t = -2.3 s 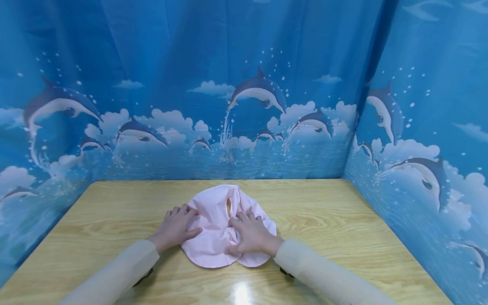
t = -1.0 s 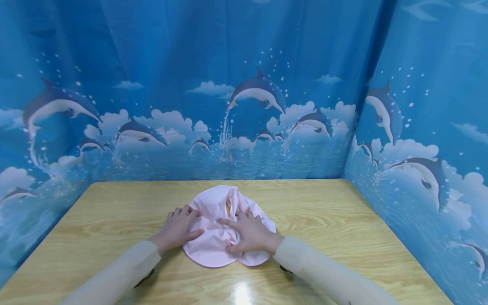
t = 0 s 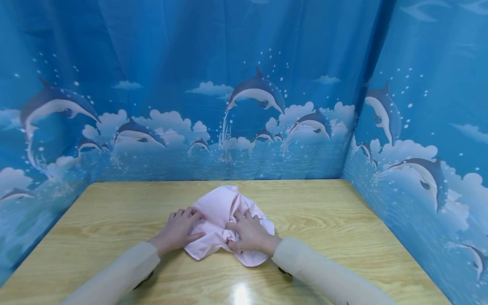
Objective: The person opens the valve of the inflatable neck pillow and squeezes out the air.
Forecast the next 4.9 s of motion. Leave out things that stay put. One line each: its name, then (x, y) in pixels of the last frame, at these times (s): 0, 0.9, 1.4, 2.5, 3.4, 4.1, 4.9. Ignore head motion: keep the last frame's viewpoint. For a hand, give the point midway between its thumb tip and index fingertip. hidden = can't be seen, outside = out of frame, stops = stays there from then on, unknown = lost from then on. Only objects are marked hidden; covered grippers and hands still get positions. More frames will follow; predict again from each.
right hand: (225, 239) (220, 239) (221, 239) (226, 228) (235, 231) stops

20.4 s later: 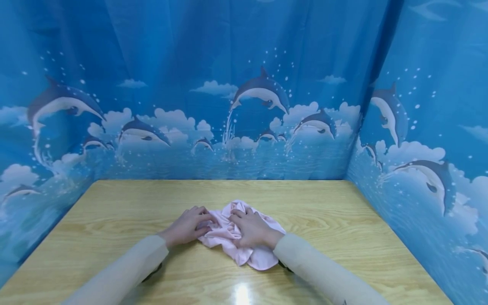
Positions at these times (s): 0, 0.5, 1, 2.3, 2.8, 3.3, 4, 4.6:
right hand: (230, 230) (229, 230) (228, 230) (238, 236) (237, 234) (234, 231) (227, 225) (226, 231)

